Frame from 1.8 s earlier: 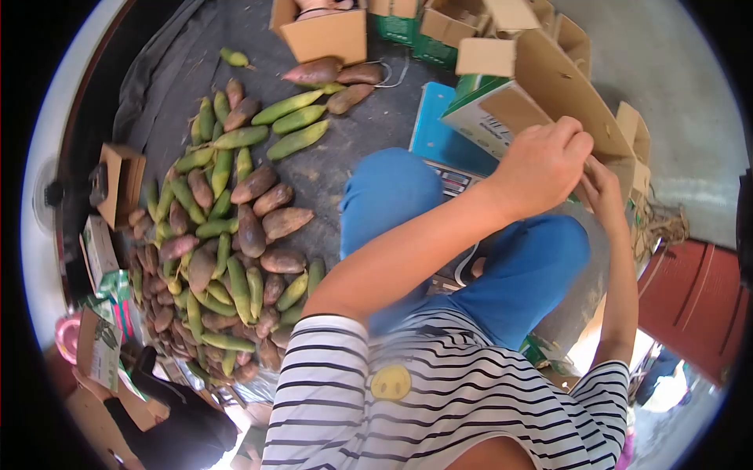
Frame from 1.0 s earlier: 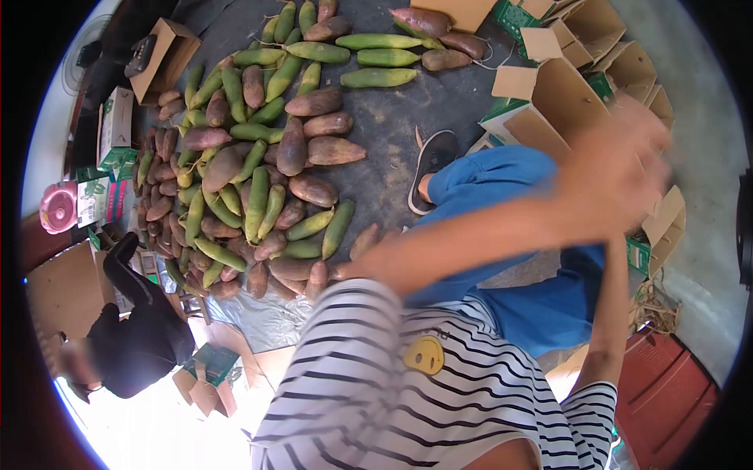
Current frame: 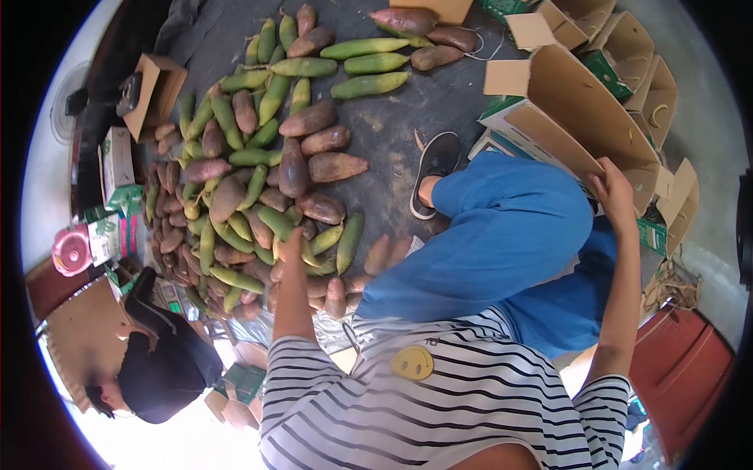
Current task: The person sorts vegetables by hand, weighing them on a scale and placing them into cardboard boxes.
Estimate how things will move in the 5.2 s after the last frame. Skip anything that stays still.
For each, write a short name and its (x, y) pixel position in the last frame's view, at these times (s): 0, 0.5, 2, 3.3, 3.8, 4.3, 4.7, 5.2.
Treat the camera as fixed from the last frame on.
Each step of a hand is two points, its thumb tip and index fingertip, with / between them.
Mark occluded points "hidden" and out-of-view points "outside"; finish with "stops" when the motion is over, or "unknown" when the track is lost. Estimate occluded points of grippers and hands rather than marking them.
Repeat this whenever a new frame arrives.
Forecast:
green and white cardboard box with end flaps: (573, 123) (591, 134) (572, 124) (571, 122) (564, 120) (584, 127) (612, 152) (576, 145)
long green radish: (278, 223) (558, 123) hidden hidden hidden (565, 128) (565, 128) hidden
dark purple sweet potato: (293, 168) (293, 168) (293, 168) (292, 167) (289, 164) (334, 192) (577, 107) hidden
left hand: (298, 228)/(279, 235) (537, 159)/(551, 105) (303, 231)/(300, 220) (309, 187)/(275, 184) (309, 174)/(274, 180) (331, 196)/(340, 193) (585, 154)/(577, 84) (381, 190)/(374, 172)

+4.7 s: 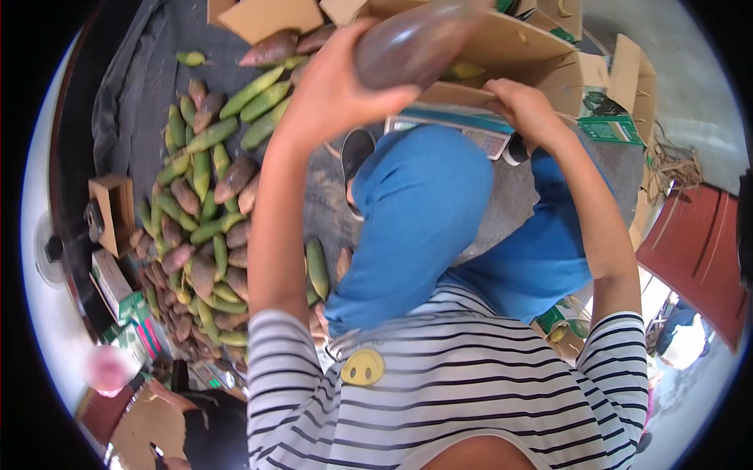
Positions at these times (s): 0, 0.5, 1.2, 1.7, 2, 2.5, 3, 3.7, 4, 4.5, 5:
green and white cardboard box with end flaps: (500, 65) (454, 80) (439, 72) (433, 61) (472, 78) (436, 70) (432, 66) (456, 57) (444, 73) (429, 72) (429, 70)
small brown sweet potato: (345, 263) (345, 263) (345, 265) (298, 147) hidden hidden hidden hidden hidden hidden hidden
reddish sweet potato: (326, 319) (326, 319) (326, 319) (326, 319) (326, 319) (326, 319) (324, 311) (330, 68) (379, 53) stops
left hand: (412, 94)/(375, 27) (300, 217)/(289, 204) (356, 278)/(338, 270) (316, 178)/(269, 144) (429, 81)/(394, 37) (320, 328)/(304, 321) (337, 315)/(317, 311) (318, 99)/(301, 88) (325, 137)/(312, 124) (347, 286)/(337, 274) (371, 264)/(358, 257)

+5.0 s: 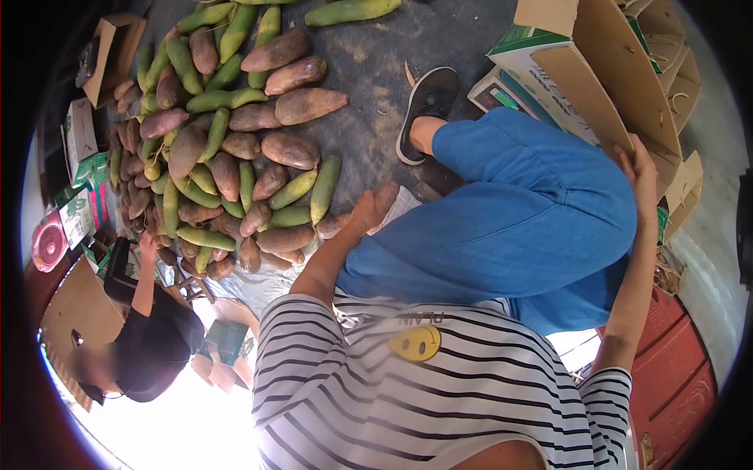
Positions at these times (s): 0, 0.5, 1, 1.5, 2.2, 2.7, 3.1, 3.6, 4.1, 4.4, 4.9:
green and white cardboard box with end flaps: (588, 82) (625, 96) (639, 116) (597, 99) (595, 81) (621, 98) (633, 107) (623, 104) (608, 91) (602, 86) (597, 87)
oblong brown sweet potato: (382, 200) (348, 119) (630, 98) hidden hidden (580, 94) stops
long reddish brown sweet potato: (333, 224) (333, 224) (333, 224) (333, 224) (346, 215) (492, 30) (606, 80) (578, 59) (578, 59) hidden hidden
left hand: (387, 210)/(372, 196) (365, 127)/(337, 99) (649, 131)/(676, 87) (311, 254)/(305, 244) (351, 226)/(344, 204) (589, 96)/outside (645, 110)/(673, 85) (374, 208)/(367, 189) (359, 192)/(351, 178) (355, 199)/(346, 188) (329, 202)/(311, 192)
right hand: (619, 149)/(621, 135) (620, 151)/(625, 141) (619, 153)/(624, 141) (616, 151)/(620, 138) (618, 149)/(621, 138) (619, 155)/(623, 141) (619, 159)/(626, 150) (617, 156)/(625, 143) (620, 155)/(624, 144) (618, 153)/(622, 142) (616, 152)/(620, 139)

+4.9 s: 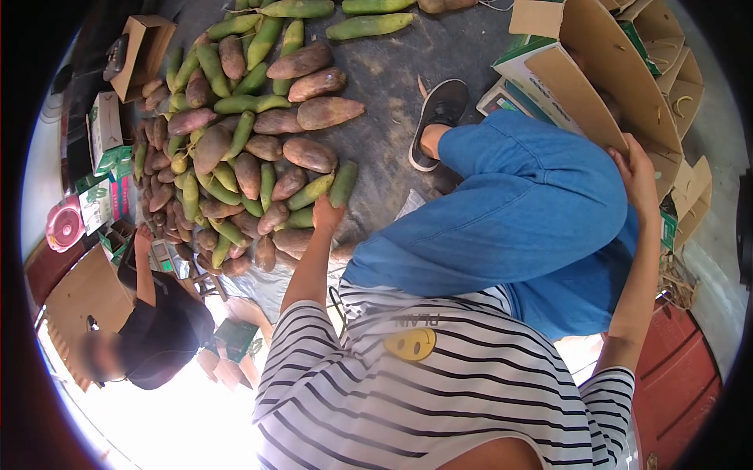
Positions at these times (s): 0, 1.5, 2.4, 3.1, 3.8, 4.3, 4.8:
green and white cardboard box with end flaps: (591, 88) (634, 123) (627, 130) (627, 130) (622, 133) (631, 130) (636, 135)
long green radish: (342, 187) (731, 236) (646, 127) (637, 123) (638, 122) (641, 129) (630, 128)
right hand: (613, 149)/(616, 137) (613, 159)/(618, 149) (684, 307)/(693, 292) (653, 356)/(669, 341) (647, 226)/(646, 227) (642, 220)/(639, 220) (635, 202)/(636, 197)

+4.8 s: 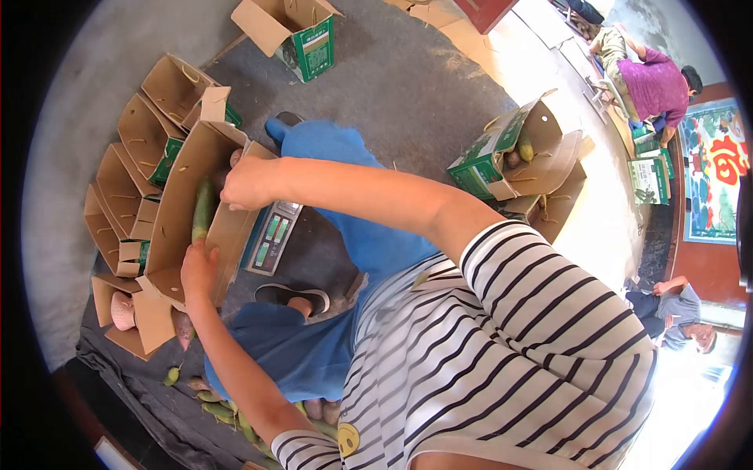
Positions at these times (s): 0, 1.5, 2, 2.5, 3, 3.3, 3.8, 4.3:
green and white cardboard box with end flaps: (202, 209) (201, 216) (350, 93) (480, 98) (486, 99) stops
long green radish: (202, 213) (500, 102) stops
green cardboard box with rope handles: (292, 33) (292, 33) (292, 33) (292, 33) (292, 33) (284, 18) (309, 68) (329, 77)
left hand: (214, 253)/(202, 241) (213, 231)/(214, 228) (327, 102)/(326, 104) (277, 145)/(277, 136) (249, 210)/(241, 201) (249, 221)/(238, 209) (244, 225)/(232, 212) (238, 236)/(227, 233)
right hand: (234, 212)/(236, 200) (185, 187)/(181, 180) (384, 68)/(392, 67) (511, 112)/(512, 118) (416, 47)/(408, 40) (294, 40)/(291, 29) (349, 83)/(373, 80) (329, 106)/(339, 93)

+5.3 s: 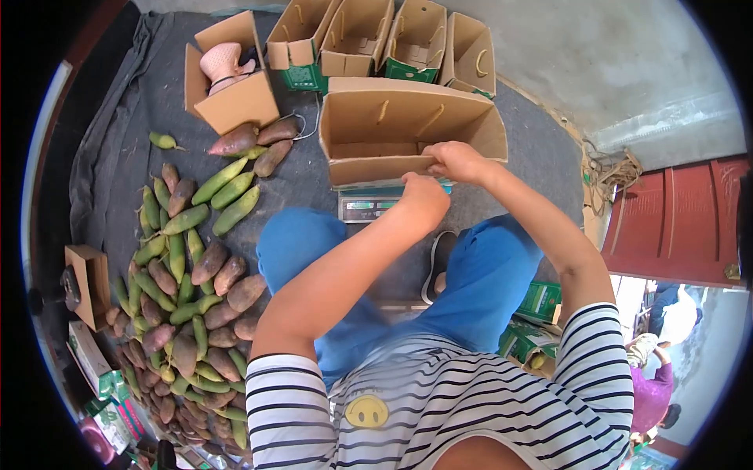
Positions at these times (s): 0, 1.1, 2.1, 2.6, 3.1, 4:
large tapered brown sweet potato: (246, 291) (246, 291) (260, 295) (274, 281) (420, 105) hidden
left hand: (424, 212)/(427, 202) (346, 215)/(343, 193) (262, 312)/(245, 292) (288, 293)/(268, 291) (398, 134)/(377, 87) (265, 263)/(252, 252)

